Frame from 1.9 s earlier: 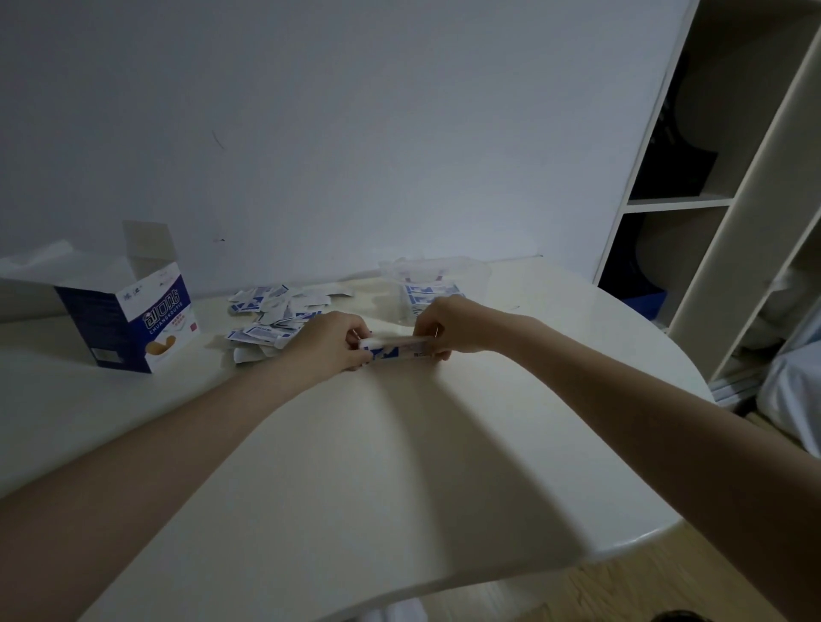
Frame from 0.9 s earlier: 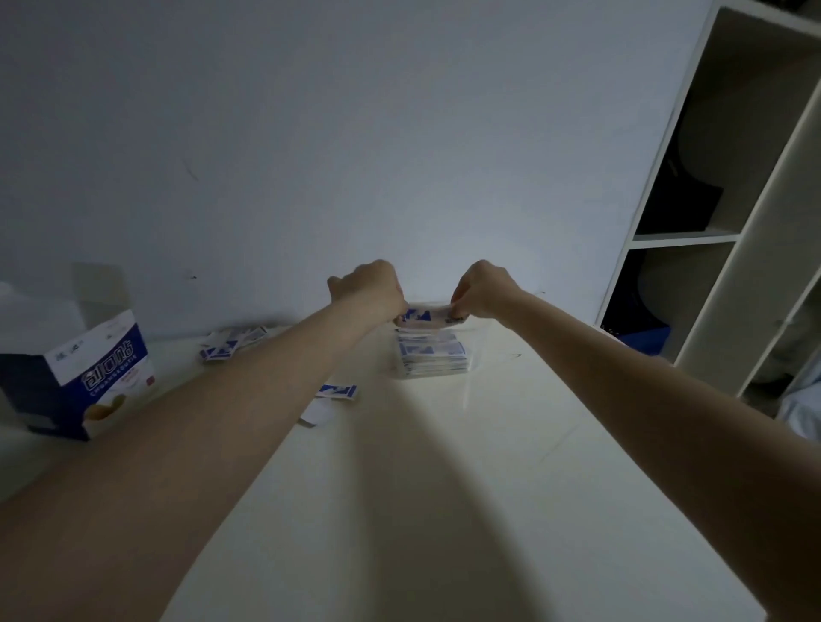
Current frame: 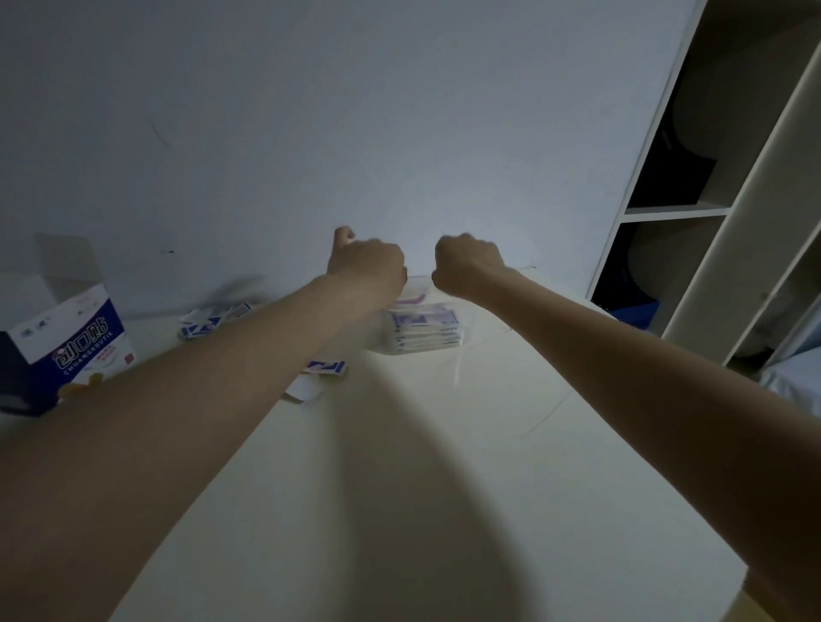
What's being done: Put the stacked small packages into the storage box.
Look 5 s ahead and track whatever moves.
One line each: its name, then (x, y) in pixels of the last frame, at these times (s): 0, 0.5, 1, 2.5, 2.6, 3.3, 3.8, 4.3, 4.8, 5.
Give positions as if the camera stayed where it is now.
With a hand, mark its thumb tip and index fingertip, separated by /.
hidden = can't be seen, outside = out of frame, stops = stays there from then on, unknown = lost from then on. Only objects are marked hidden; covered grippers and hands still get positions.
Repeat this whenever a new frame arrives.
stack of blue-and-white bandage packets: hidden (267, 379) (293, 386) (312, 357) (319, 363) (371, 354) (294, 365) (320, 343) (303, 342) (314, 328)
left hand: (398, 257)/(389, 286) (265, 392)/(269, 361) (266, 384)/(273, 380) (283, 321)/(281, 311) (292, 312)/(294, 308) (318, 320)/(307, 332) (213, 408)/(237, 392) (279, 322)/(272, 312) (284, 333)/(288, 332) (276, 326)/(276, 328)
right hand: (449, 266)/(450, 274) (294, 362)/(307, 351) (315, 385)/(305, 356) (272, 344)/(286, 315) (292, 349)/(313, 346) (355, 326)/(373, 342) (285, 352)/(299, 351) (318, 320)/(305, 322) (302, 315)/(291, 317) (314, 303)/(312, 303)

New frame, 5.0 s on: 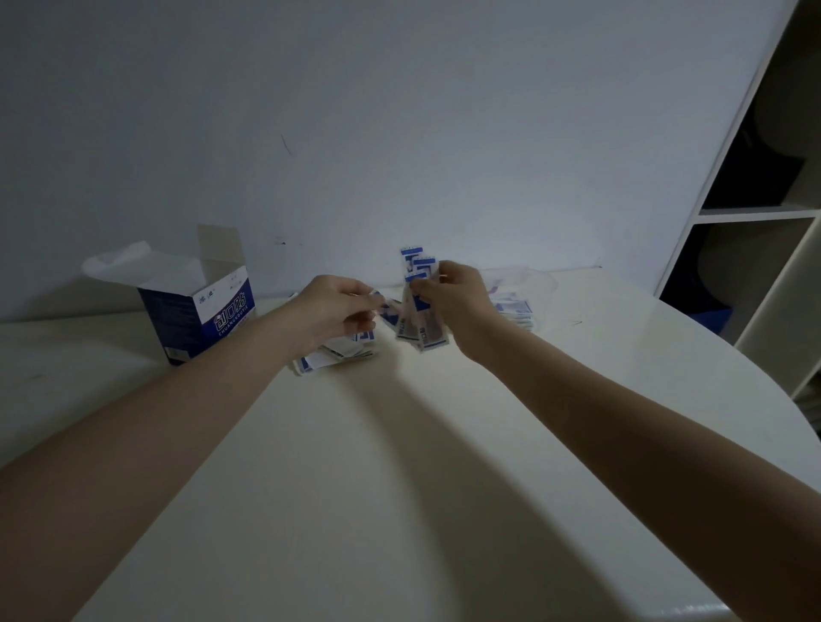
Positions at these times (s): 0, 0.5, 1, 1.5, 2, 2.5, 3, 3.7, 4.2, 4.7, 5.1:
stack of blue-and-white bandage packets: (422, 301) (408, 316) (417, 355) (436, 355) (452, 275) (503, 278) (509, 299) stops
stack of blue-and-white bandage packets: hidden hidden hidden hidden hidden hidden hidden hidden hidden (383, 347) (426, 332)
left hand: (382, 302)/(383, 303) (373, 295)/(375, 299) (403, 362)/(403, 365) (405, 345)/(408, 349) (408, 269)/(413, 265) (465, 265)/(470, 265) (485, 270)/(471, 293) (442, 243)/(432, 267) (305, 356)/(323, 339) (390, 356)/(384, 336) (380, 347)/(374, 337)
right hand: (414, 284)/(412, 284) (399, 299)/(408, 308) (422, 370)/(423, 347) (461, 351)/(460, 360) (465, 280)/(474, 284) (528, 274)/(520, 270) (532, 288)/(525, 284) (477, 236)/(466, 246) (324, 340)/(336, 338) (395, 350)/(399, 347) (414, 327)/(429, 335)

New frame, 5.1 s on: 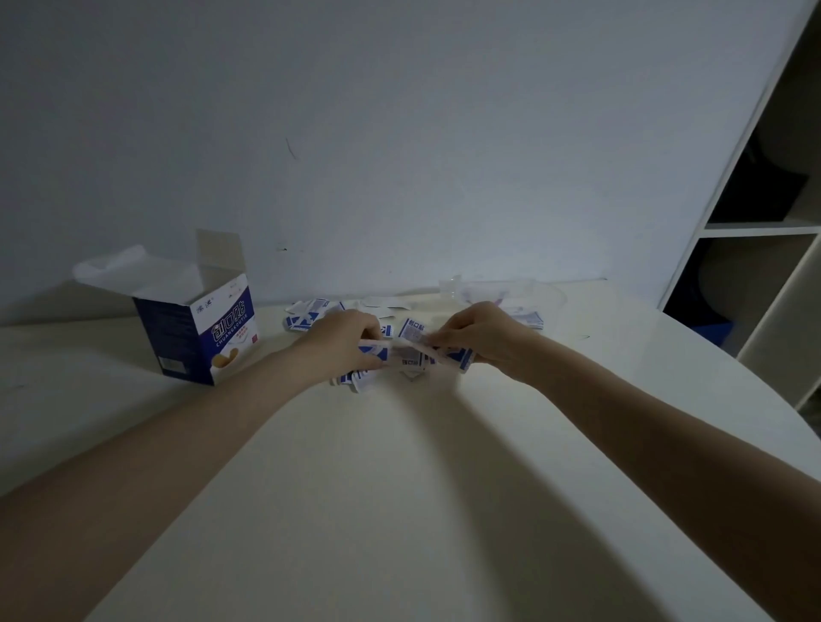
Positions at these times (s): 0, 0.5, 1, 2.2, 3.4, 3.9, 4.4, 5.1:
stack of blue-and-white bandage packets: (434, 348) (428, 333) (394, 319) (399, 328) (426, 356) (452, 369) (451, 365) (494, 297)
left hand: (384, 361)/(378, 350) (362, 325)/(361, 327) (399, 335)/(394, 342) (396, 337)/(382, 345) (422, 379)/(423, 356) (435, 384)/(437, 361) (427, 373)/(433, 365) (471, 286)/(472, 282)
right hand: (421, 341)/(437, 351) (430, 335)/(434, 314) (389, 310)/(394, 308) (391, 317)/(389, 320) (444, 351)/(417, 324) (485, 375)/(477, 366) (492, 365)/(482, 376) (534, 278)/(530, 277)

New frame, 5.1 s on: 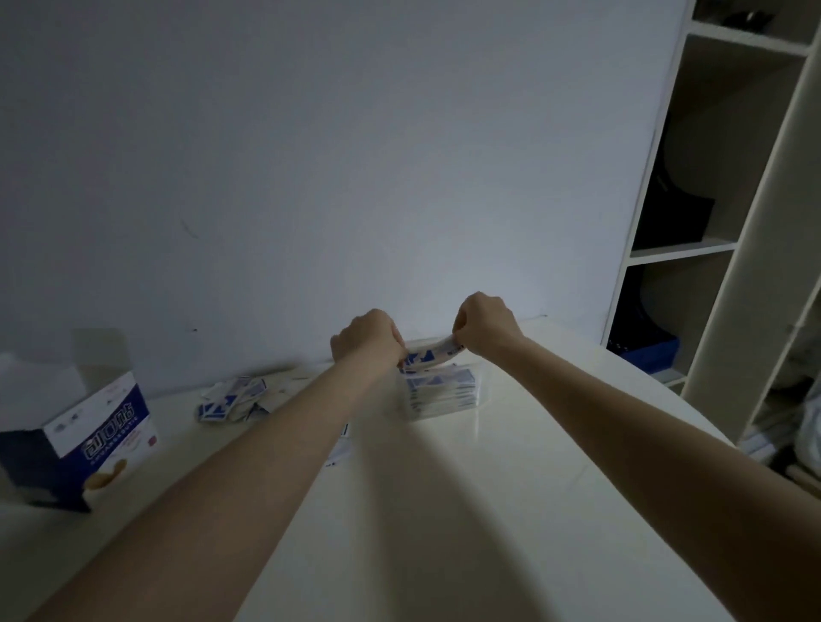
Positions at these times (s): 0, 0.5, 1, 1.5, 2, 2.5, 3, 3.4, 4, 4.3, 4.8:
stack of blue-and-white bandage packets: (431, 354) (436, 368) (438, 372) (439, 379) stops
stack of blue-and-white bandage packets: hidden hidden hidden hidden (304, 454) (338, 449) (350, 431) (343, 422) (326, 413) (354, 418) (352, 421)
left hand: (397, 350)/(399, 346) (402, 352)/(398, 356) (412, 339)/(402, 360) (325, 357)/(323, 370) (289, 474)/(289, 443) (295, 454)/(292, 450) (275, 437)/(277, 403) (211, 455)/(229, 452) (240, 432)/(261, 439) (224, 471)/(253, 462) (273, 468)/(240, 466)
right hand: (462, 334)/(459, 333) (468, 348)/(457, 344) (476, 346)/(467, 348) (337, 376)/(344, 380) (316, 458)/(317, 438) (338, 470)/(335, 430) (334, 454)/(343, 416) (324, 425)/(327, 445) (303, 406)/(299, 419) (336, 414)/(342, 426) (331, 409)/(340, 422)

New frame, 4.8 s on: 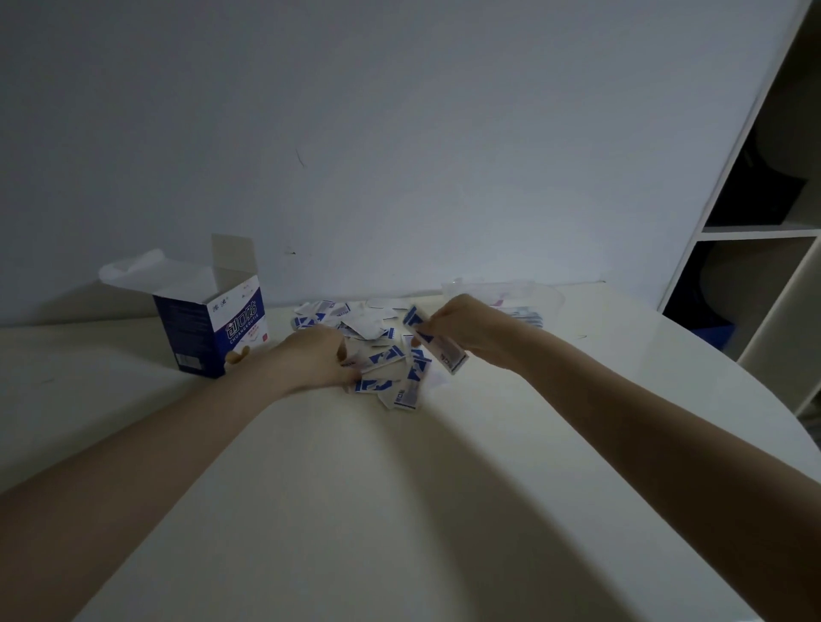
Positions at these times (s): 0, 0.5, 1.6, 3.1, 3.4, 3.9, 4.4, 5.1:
stack of blue-and-white bandage packets: (435, 339) (409, 360) (432, 348) (481, 298) (505, 280) (516, 294) (515, 312) (515, 312)
left hand: (364, 370)/(338, 364) (359, 360)/(340, 358) (407, 347)/(406, 351) (439, 300)/(442, 290) (473, 270)/(475, 269) (517, 291)/(490, 317) (517, 270)/(501, 303) (377, 388)/(373, 364)
right hand: (419, 326)/(422, 339) (401, 345)/(402, 335) (413, 329)/(411, 336) (507, 290)/(500, 286) (530, 267)/(525, 268) (534, 289)/(527, 288) (537, 273)/(529, 276) (423, 354)/(404, 346)

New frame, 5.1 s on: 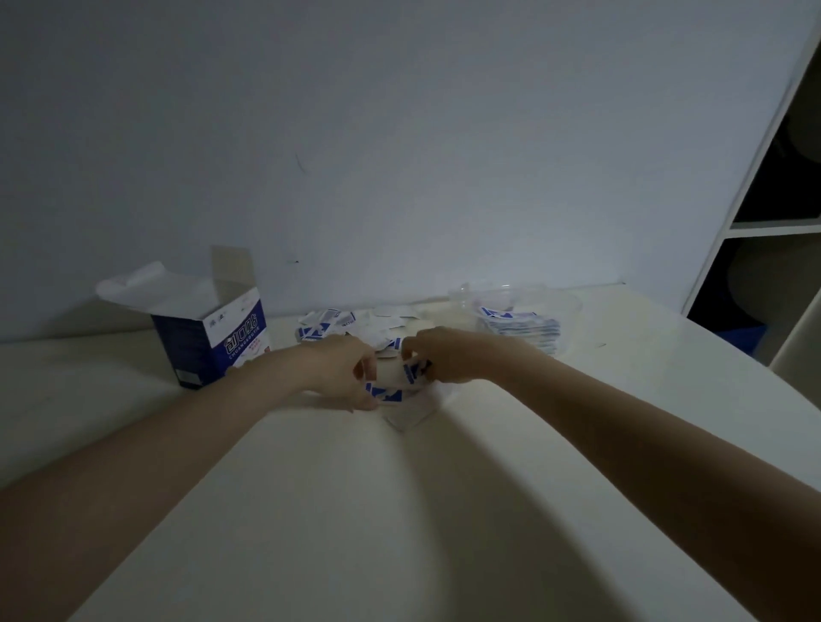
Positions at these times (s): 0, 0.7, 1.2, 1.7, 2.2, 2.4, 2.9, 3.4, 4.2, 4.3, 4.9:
stack of blue-and-white bandage packets: (416, 371) (435, 338) (444, 355) (454, 342) (449, 367) (435, 363) (431, 340) (416, 397) (456, 360) (462, 357) (463, 349)
left hand: (378, 404)/(374, 378) (383, 352)/(377, 363) (380, 381)/(377, 376) (394, 405)/(390, 377) (398, 401)/(398, 379) (397, 392)/(387, 381) (400, 360)/(392, 356) (381, 408)/(370, 402) (392, 390)/(383, 386) (382, 377)/(376, 377) (399, 392)/(384, 383)
right hand: (427, 367)/(407, 358) (427, 337)/(435, 335) (438, 347)/(449, 355) (451, 330)/(451, 324) (440, 362)/(449, 366) (426, 357)/(451, 368) (426, 333)/(431, 334) (405, 390)/(403, 373) (469, 357)/(465, 366) (461, 356)/(455, 359) (464, 344)/(450, 352)

